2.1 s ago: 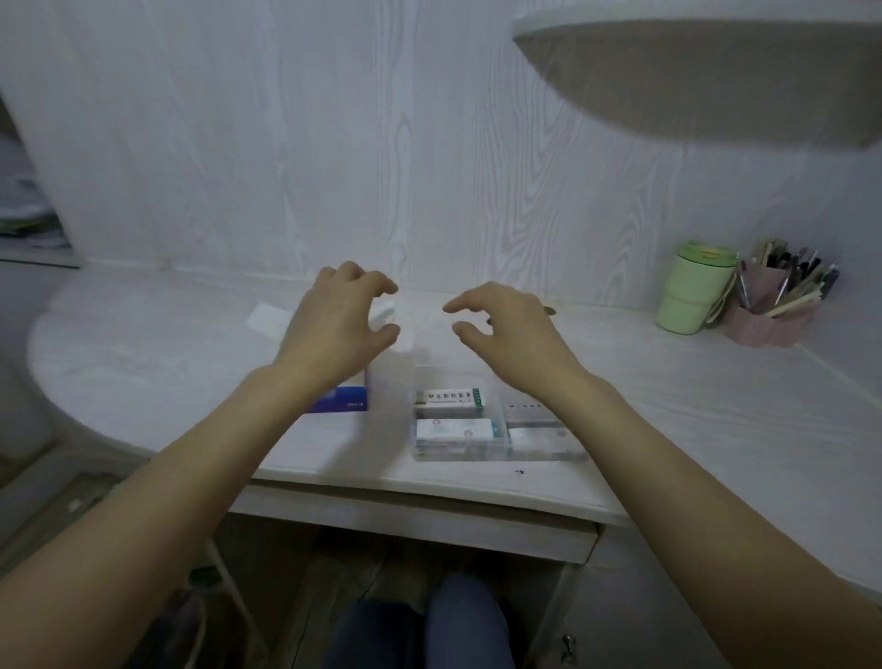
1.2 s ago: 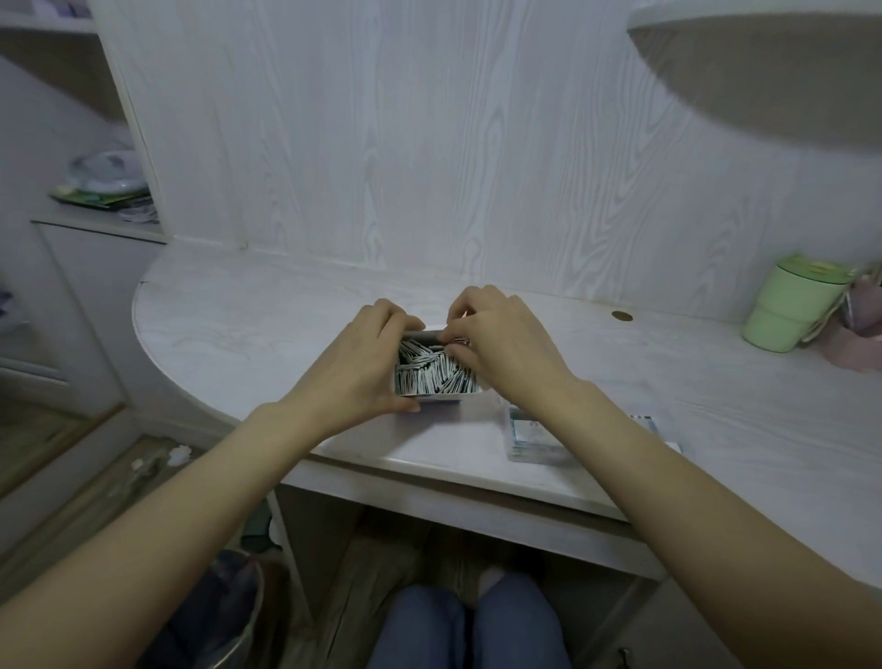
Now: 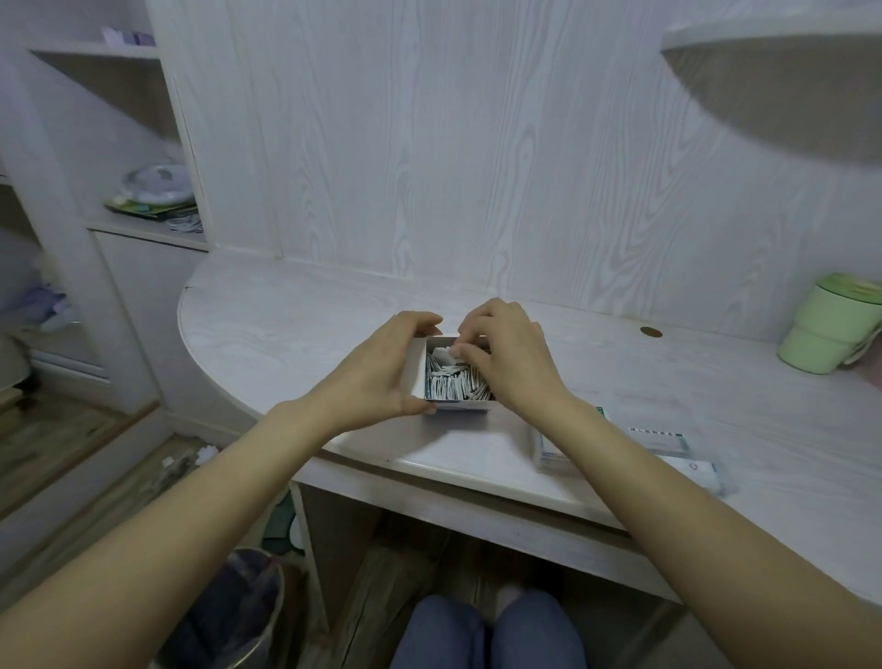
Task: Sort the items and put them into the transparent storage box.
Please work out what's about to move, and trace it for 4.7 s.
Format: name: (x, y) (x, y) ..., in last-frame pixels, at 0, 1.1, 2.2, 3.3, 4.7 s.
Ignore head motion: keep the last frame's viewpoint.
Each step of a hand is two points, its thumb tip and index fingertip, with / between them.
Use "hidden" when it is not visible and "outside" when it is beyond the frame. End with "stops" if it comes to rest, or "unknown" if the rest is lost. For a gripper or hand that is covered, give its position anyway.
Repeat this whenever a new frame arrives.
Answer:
bunch of wrapped bandages: hidden (522, 305) (646, 340) (621, 349) (625, 330)
green-edged wrapped bandage: hidden hidden (670, 390) (664, 440) (678, 439)
left hand: (434, 407)/(436, 317) (499, 287)/(498, 269) (643, 365)/(648, 346) (620, 372)/(612, 353) (621, 343)/(620, 336)
right hand: (453, 340)/(455, 350) (561, 281)/(552, 292) (663, 381)/(666, 347) (659, 425)/(653, 425) (693, 365)/(690, 363)

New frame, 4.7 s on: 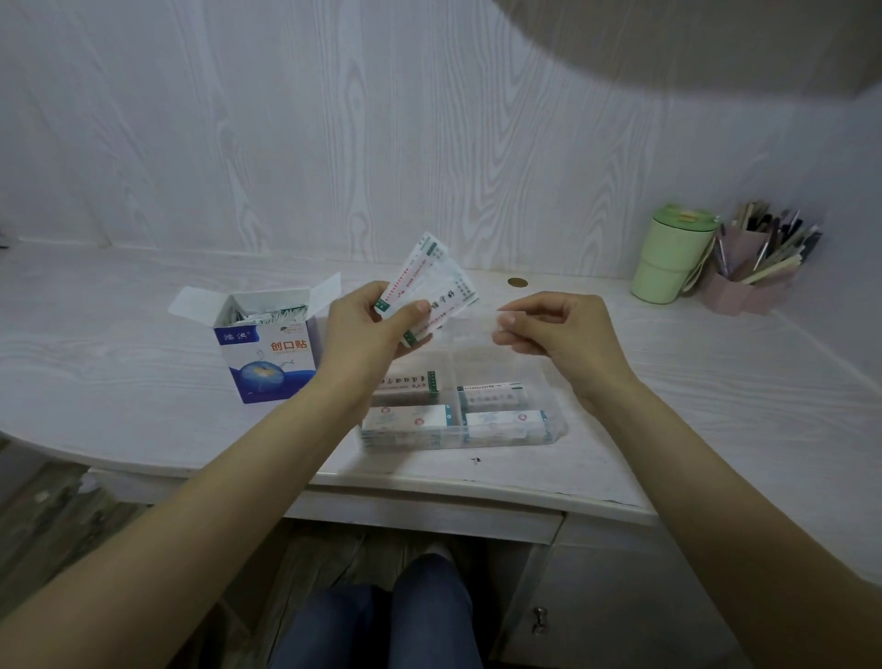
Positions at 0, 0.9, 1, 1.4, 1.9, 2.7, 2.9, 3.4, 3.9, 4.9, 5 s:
bunch of wrapped bandages: (427, 287) (435, 306) (436, 305) (438, 301) (431, 289) (438, 294) (442, 296) (449, 293) (441, 290) stops
green-edged wrapped bandage: (477, 326) (484, 390) (484, 388) (489, 389) (489, 389) hidden hidden hidden hidden hidden hidden
green-edged wrapped bandage: hidden hidden hidden hidden (485, 331) (485, 389) (486, 389) (490, 390) (490, 390) hidden hidden
green-edged wrapped bandage: hidden hidden hidden hidden hidden hidden hidden (468, 311) (477, 316) (490, 394) (491, 396)
left hand: (425, 302)/(422, 294) (435, 314)/(429, 303) (435, 311)/(430, 301) (438, 313)/(432, 301) (425, 302)/(427, 298) (431, 307)/(433, 299) (436, 309)/(437, 300) (442, 300)/(455, 301) (441, 304)/(446, 301) stops
right hand: (502, 316)/(499, 314) (512, 377)/(497, 379) (514, 375)/(495, 377) (499, 359)/(490, 360) (512, 325)/(509, 318) (512, 379)/(495, 383) (506, 378)/(487, 382) (477, 315)/(478, 295) (494, 301)/(509, 300) (493, 384)/(485, 384) (495, 382)/(485, 383)

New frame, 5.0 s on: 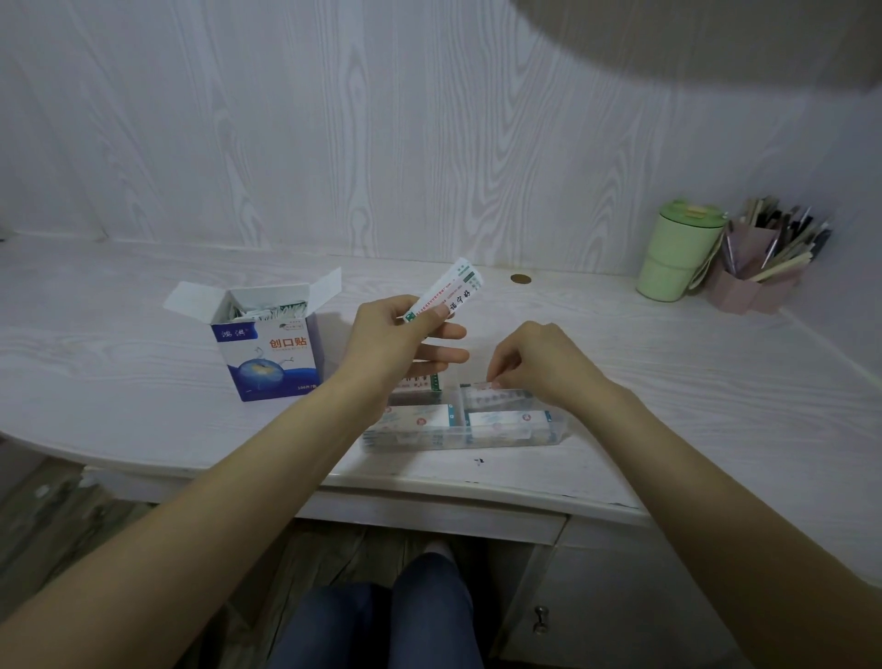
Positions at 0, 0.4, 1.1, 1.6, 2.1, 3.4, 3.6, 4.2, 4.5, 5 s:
bunch of wrapped bandages: (444, 292) (449, 285) (449, 288) (462, 297) (479, 310) (493, 387) stops
green-edged wrapped bandage: hidden (457, 298) (503, 363) (495, 393) (497, 389) hidden hidden hidden hidden hidden
left hand: (443, 300)/(448, 296) (451, 307)/(452, 302) (436, 287)/(454, 305) (448, 294)/(466, 311) (464, 309)/(477, 318) (474, 373)/(472, 370) (475, 377)/(470, 374) (472, 376)/(472, 374) (478, 375)/(473, 372) (433, 296)/(431, 297)
right hand: (498, 380)/(487, 381) (490, 331)/(488, 344) (520, 347)/(520, 350) (505, 372)/(505, 373) (524, 266)/(503, 310) (500, 377)/(518, 375) (498, 374)/(522, 373) (500, 376)/(520, 376) (500, 377)/(521, 381) (459, 314)/(459, 307)

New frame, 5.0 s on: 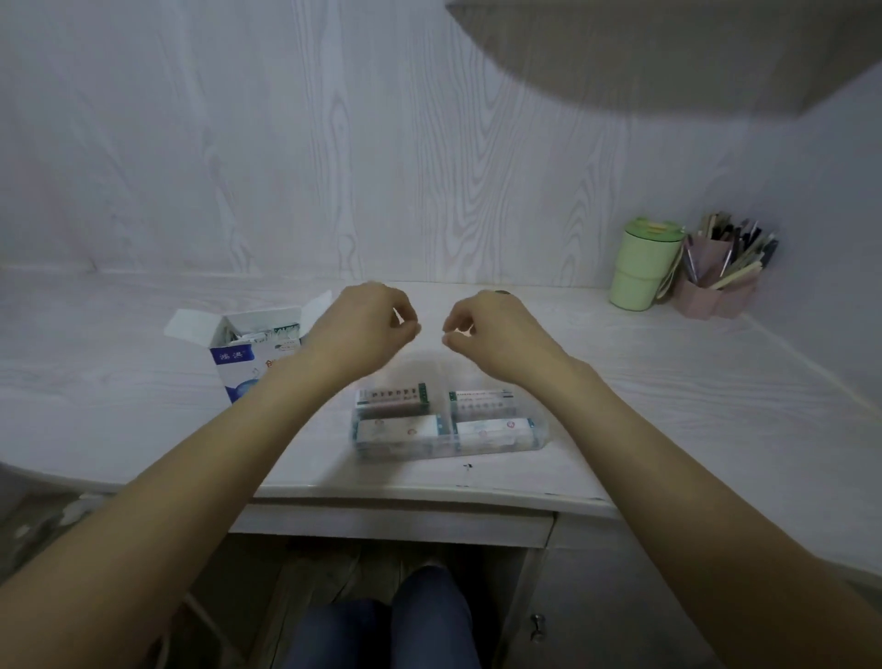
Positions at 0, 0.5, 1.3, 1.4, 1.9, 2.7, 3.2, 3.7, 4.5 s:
blue and white bandage carton: (252, 356) (264, 367) (234, 382) (232, 384) (236, 383) (251, 380) (242, 382) (255, 380) (271, 368)
bunch of wrapped bandages: hidden hidden hidden hidden hidden hidden hidden (240, 360) (300, 270)
left hand: (418, 313)/(415, 314) (250, 371)/(241, 298) (247, 424)/(235, 341) (249, 423)/(236, 340) (251, 421)/(238, 340) (249, 422)/(238, 339) (251, 417)/(239, 333) (249, 417)/(239, 330) (299, 298)/(258, 211)
right hand: (442, 328)/(442, 323) (284, 306)/(279, 302) (218, 382)/(226, 376) (215, 394)/(223, 381) (222, 394)/(224, 388) (254, 346)/(256, 356) (245, 357)/(244, 353) (272, 369)/(261, 362) (343, 268)/(338, 252)

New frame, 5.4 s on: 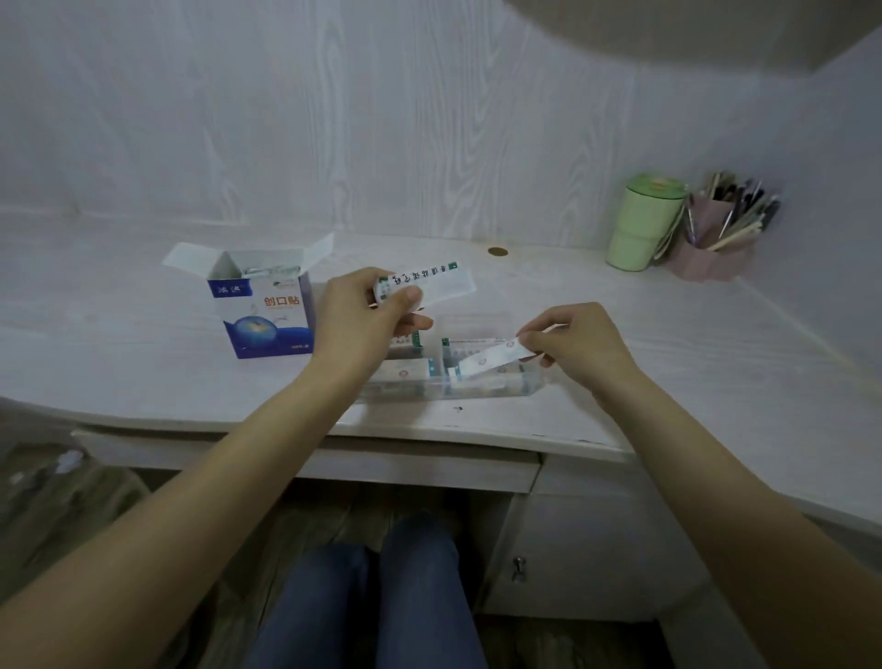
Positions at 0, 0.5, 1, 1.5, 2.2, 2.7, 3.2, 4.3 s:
bunch of wrapped bandages: (427, 286) (426, 292) (429, 291) (435, 292) (446, 272) (422, 267) (428, 273) (434, 271)
white bandage with red logos: (493, 357) (482, 364) (473, 371) (472, 372) (483, 376) stops
green-edged wrapped bandage: hidden hidden hidden hidden (473, 303) (476, 309) (469, 345) (470, 349)
left hand: (413, 288)/(412, 285) (413, 296)/(414, 295) (416, 293)/(417, 292) (425, 293)/(426, 292) (428, 274)/(438, 279) (407, 269)/(417, 273) (413, 272)/(422, 274) (421, 267)/(430, 269)
right hand: (525, 337)/(517, 338) (505, 355)/(500, 350) (496, 364)/(488, 360) (484, 364)/(480, 365) (484, 298)/(492, 286) (488, 311)/(493, 302) (477, 338)/(477, 337) (467, 340)/(461, 339)

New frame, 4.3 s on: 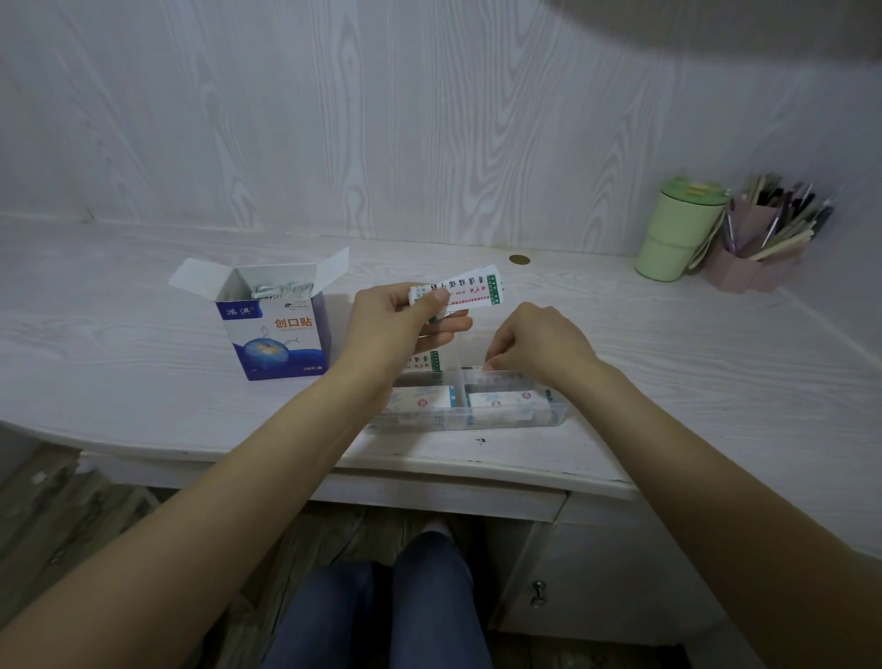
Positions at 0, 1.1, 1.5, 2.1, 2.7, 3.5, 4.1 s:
bunch of wrapped bandages: (458, 292) (475, 297) (468, 295) (447, 284) stops
green-edged wrapped bandage: hidden hidden (474, 302) (500, 331) (491, 367) (498, 368) hidden
green-edged wrapped bandage: hidden hidden hidden hidden hidden (496, 309) (492, 365)
left hand: (443, 289)/(453, 290) (461, 291)/(473, 293) (458, 296)/(465, 293) (421, 282)/(427, 279) (422, 286)/(429, 282) (433, 291)/(441, 288) (432, 295)/(436, 292)
right hand: (490, 362)/(484, 360) (521, 346)/(533, 356) (529, 307)/(516, 296) (521, 324)/(520, 323) (501, 360)/(501, 360) (521, 293)/(519, 296) (506, 357)/(499, 356)

